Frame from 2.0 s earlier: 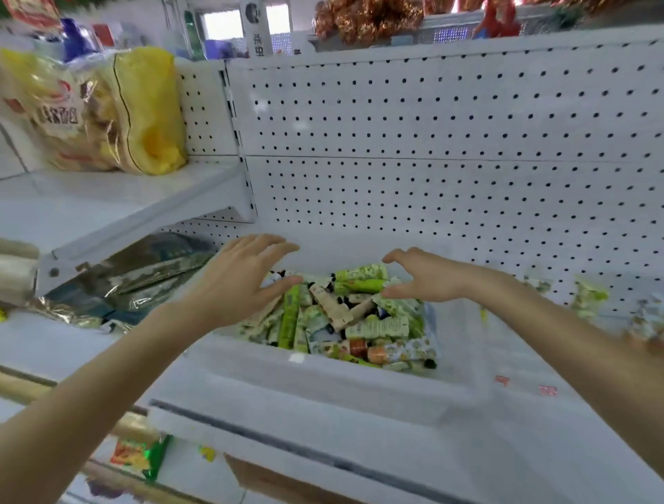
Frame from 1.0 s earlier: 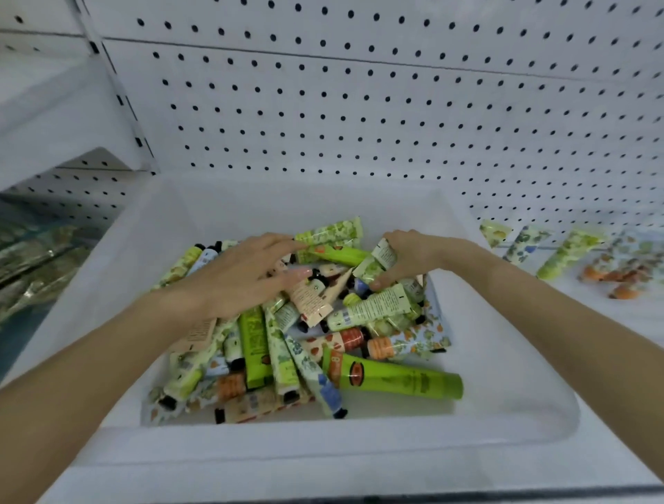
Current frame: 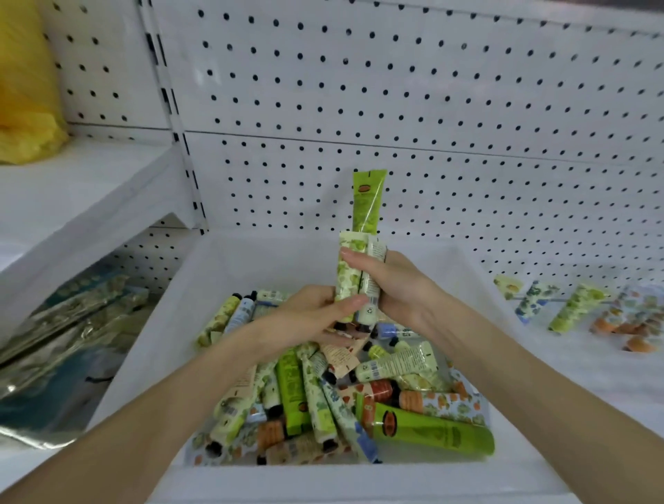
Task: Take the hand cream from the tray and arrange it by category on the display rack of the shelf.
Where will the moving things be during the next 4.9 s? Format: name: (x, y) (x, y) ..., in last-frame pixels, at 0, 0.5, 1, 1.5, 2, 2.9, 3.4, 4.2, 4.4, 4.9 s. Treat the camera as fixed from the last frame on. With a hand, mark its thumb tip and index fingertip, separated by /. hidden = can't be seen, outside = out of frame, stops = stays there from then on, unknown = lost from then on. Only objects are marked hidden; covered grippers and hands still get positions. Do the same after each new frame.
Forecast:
large lime-green tube: (366, 213) (371, 212) (374, 229) (368, 242) (366, 262) (353, 266) (326, 251) (348, 272) (348, 268) (348, 284)
green floral hand cream tube: (349, 275) (342, 267) (306, 240) (321, 247) (324, 258) (327, 256) (303, 248) (322, 257) (323, 257) (312, 317)
blue floral hand cream tube: (370, 283) (364, 274) (329, 242) (342, 252) (341, 267) hidden hidden hidden hidden (328, 257)
pale green floral hand cream tube: (396, 364) (396, 364) (396, 364) (396, 364) (396, 364) (396, 364) (391, 366) (370, 279) (363, 276) (345, 275)
left hand: (371, 300)/(373, 313) (366, 301)/(370, 300) (332, 263)/(337, 261) (350, 276)/(355, 260) (364, 300)/(371, 285) (364, 306)/(369, 281) (343, 285)/(339, 268) (356, 299)/(366, 283) (354, 293)/(365, 281) (357, 299)/(362, 293)
right hand: (337, 255)/(335, 259) (350, 238)/(333, 251) (373, 227)/(345, 241) (354, 243)/(343, 249) (345, 247)/(330, 253) (349, 250)/(332, 253) (396, 375)/(398, 356) (379, 264)/(367, 261) (369, 259)/(361, 256) (356, 264)/(370, 252)

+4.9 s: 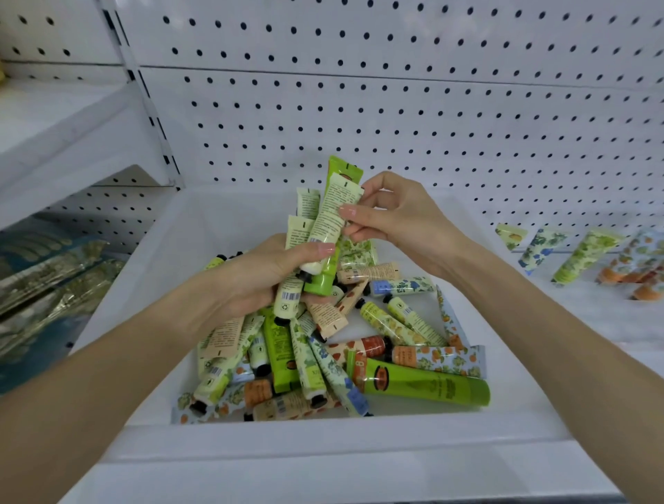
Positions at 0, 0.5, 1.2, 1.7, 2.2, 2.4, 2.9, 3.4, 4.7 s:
large lime-green tube: (332, 234) (329, 231) (324, 229) (379, 204) outside outside (582, 182) (574, 181) (584, 192)
green floral hand cream tube: (293, 270) (288, 267) (292, 263) (335, 249) (629, 268) (661, 259) (543, 238) (539, 237) (547, 245)
blue floral hand cream tube: (308, 204) (300, 202) (294, 197) (336, 161) (637, 163) outside (548, 158) (539, 161) (549, 171)
pale green floral hand cream tube: (329, 224) (321, 222) (310, 215) (371, 187) outside outside (642, 176) (630, 177) (641, 192)
blue floral hand cream tube: (399, 286) (399, 286) (389, 286) (516, 253) outside outside outside (639, 254) (575, 260)
left hand: (341, 248)/(348, 243) (333, 240)/(338, 246) (331, 226)/(330, 240) (385, 197)/(383, 217) outside outside (580, 190)/(585, 192) (574, 188)/(574, 196) (589, 199)/(585, 206)
right hand: (340, 211)/(356, 198) (374, 277)/(379, 272) (377, 285)/(389, 287) (473, 232)/(459, 233) outside outside outside (611, 217)/(615, 221) (574, 239)/(578, 230)

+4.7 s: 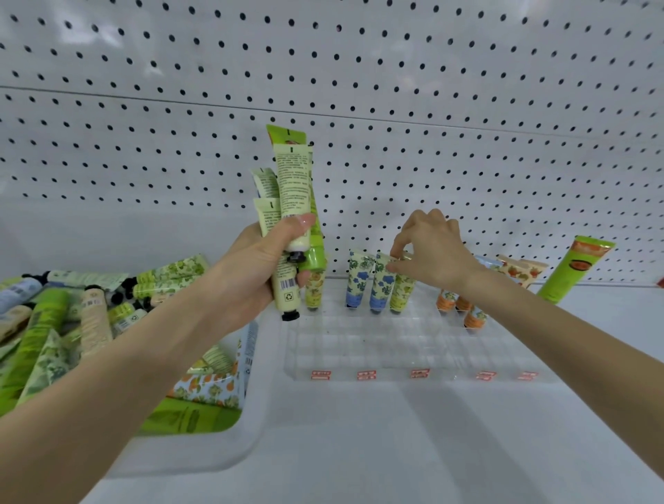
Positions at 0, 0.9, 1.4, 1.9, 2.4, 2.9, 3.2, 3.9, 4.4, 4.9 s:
large lime-green tube: (311, 208) (298, 202) (302, 202) (282, 198) (289, 205) (338, 235) (346, 239) (345, 228) stops
green floral hand cream tube: (279, 260) (270, 256) (294, 274) (363, 314) (410, 302) (481, 283) (479, 278) (443, 276) (436, 284) (433, 284)
blue floral hand cream tube: (266, 185) (246, 179) (249, 185) (238, 194) (246, 192) (303, 213) (313, 218) stops
pale green floral hand cream tube: (295, 201) (275, 188) (278, 185) (257, 174) (274, 184) (333, 216) (343, 225) stops
left hand: (316, 215)/(317, 222) (300, 195)/(308, 208) (301, 194)/(311, 210) (281, 185)/(288, 188) (297, 198)/(296, 203) (346, 244)/(349, 236) (353, 254)/(355, 241) (354, 257)/(358, 240) stops
right hand: (383, 262)/(391, 254) (298, 298)/(300, 302) (306, 296)/(300, 295) (379, 330)/(351, 328) (402, 301)/(368, 306) (455, 279)/(449, 273) (461, 248)/(467, 258) (434, 255)/(446, 252) (427, 268)/(438, 262) (422, 271)/(433, 258)

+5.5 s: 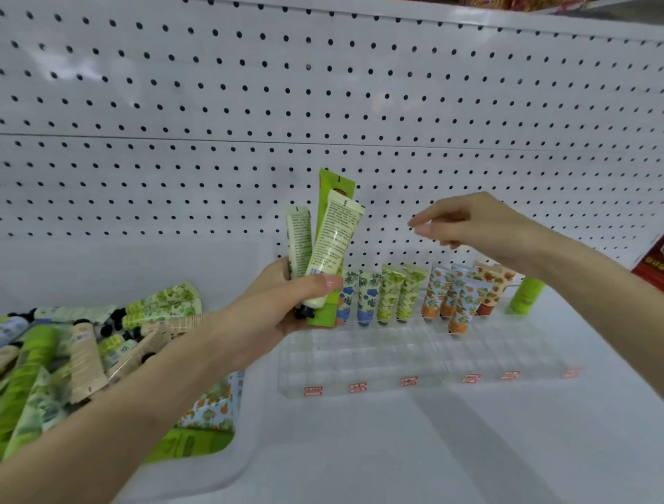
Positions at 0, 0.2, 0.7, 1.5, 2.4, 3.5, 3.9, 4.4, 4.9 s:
large lime-green tube: (327, 247) (333, 249) (340, 244) (325, 251) (340, 274) (345, 283) (466, 308) (622, 288) (582, 285)
blue floral hand cream tube: (300, 246) (305, 249) (310, 252) (292, 246) (312, 253) (319, 255) (436, 283) (516, 357) (524, 365)
pale green floral hand cream tube: (332, 249) (339, 254) (351, 272) (408, 300) (416, 303) (411, 313) stops
left hand: (347, 283)/(341, 261) (361, 297)/(348, 266) (333, 262)/(357, 276) (337, 261)/(336, 260) (349, 287)/(354, 278) (357, 296)/(357, 281) (497, 339)/(464, 305) (533, 356)/(533, 361) (536, 367)/(527, 372)
right hand: (413, 225)/(409, 224) (373, 233)/(363, 249) (344, 243)/(344, 263) (411, 264)/(383, 270) (421, 291)/(429, 286) (438, 266)/(434, 258) (482, 270)/(448, 292) (619, 277)/(616, 259) (583, 279)/(581, 265)

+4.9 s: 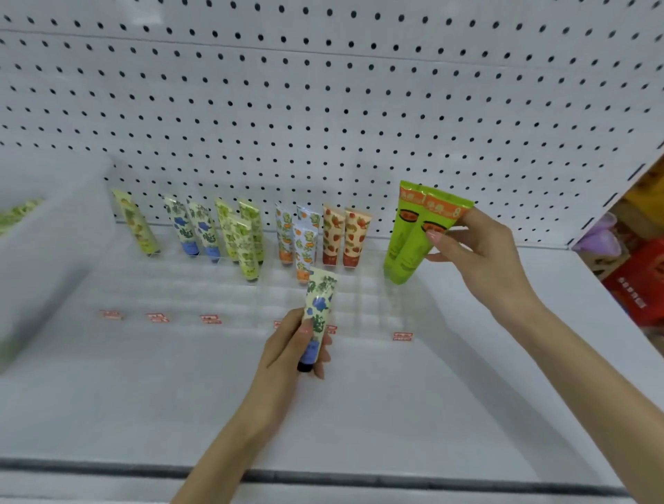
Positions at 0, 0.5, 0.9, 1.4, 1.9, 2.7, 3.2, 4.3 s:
large lime-green tube: (423, 239) (408, 246) (406, 244) stops
blue floral hand cream tube: (316, 318) (322, 316) (323, 316) (317, 314) (194, 301) (168, 236) (181, 243) (175, 236)
left hand: (321, 320)/(327, 326) (320, 331)/(331, 319) (321, 328)/(333, 317) (319, 330)/(320, 311) (198, 324)/(198, 312) (109, 332)/(152, 295) (102, 334)/(145, 283) (108, 330)/(149, 286)
right hand: (427, 231)/(426, 214) (406, 240)/(425, 230) (405, 240)/(421, 230) (374, 260)/(371, 251) (206, 278)/(212, 277) (173, 205)/(182, 215) (188, 221)/(192, 221) (179, 226)/(196, 212)

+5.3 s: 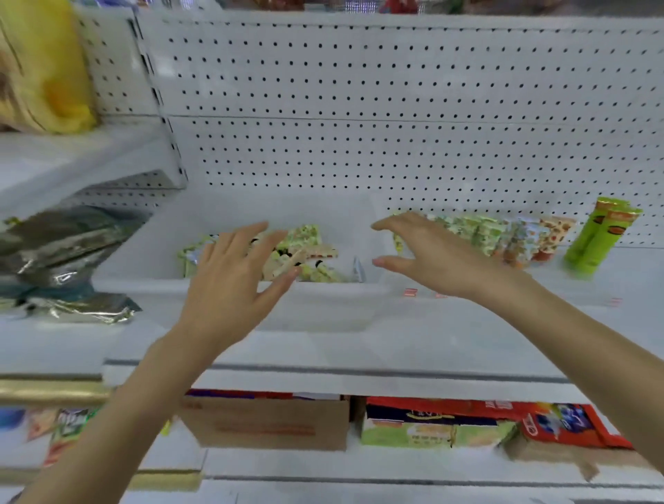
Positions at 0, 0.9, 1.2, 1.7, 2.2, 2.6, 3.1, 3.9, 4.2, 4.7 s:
peach hand cream tube: hidden (258, 256) (264, 231) (240, 222) (231, 216) (228, 216) (229, 218) (219, 213) stops
light green hand cream tube: (251, 289) (251, 289) (251, 289) (251, 289) (252, 285) (256, 282) (234, 226) (225, 225) stops
pale blue-flowered hand cream tube: (269, 292) (269, 292) (269, 292) (269, 292) (269, 292) (269, 292) (269, 292) (268, 292) (272, 295) (240, 245)
left hand: (294, 268)/(282, 239) (184, 229)/(207, 212) (224, 213)/(238, 198) (228, 225)/(235, 231) (223, 222)/(232, 227) (223, 222)/(234, 224) (224, 227)/(241, 229) (222, 235)/(234, 234) (221, 235)/(234, 239) (223, 233)/(237, 234)
right hand: (372, 257)/(369, 220) (252, 260)/(269, 256) (256, 224)/(261, 230) (241, 214)/(246, 218) (240, 269)/(255, 271) (245, 266)/(256, 265) (242, 214)/(244, 211) (251, 268)/(266, 271) (260, 277)/(265, 275) (246, 225)/(250, 228)

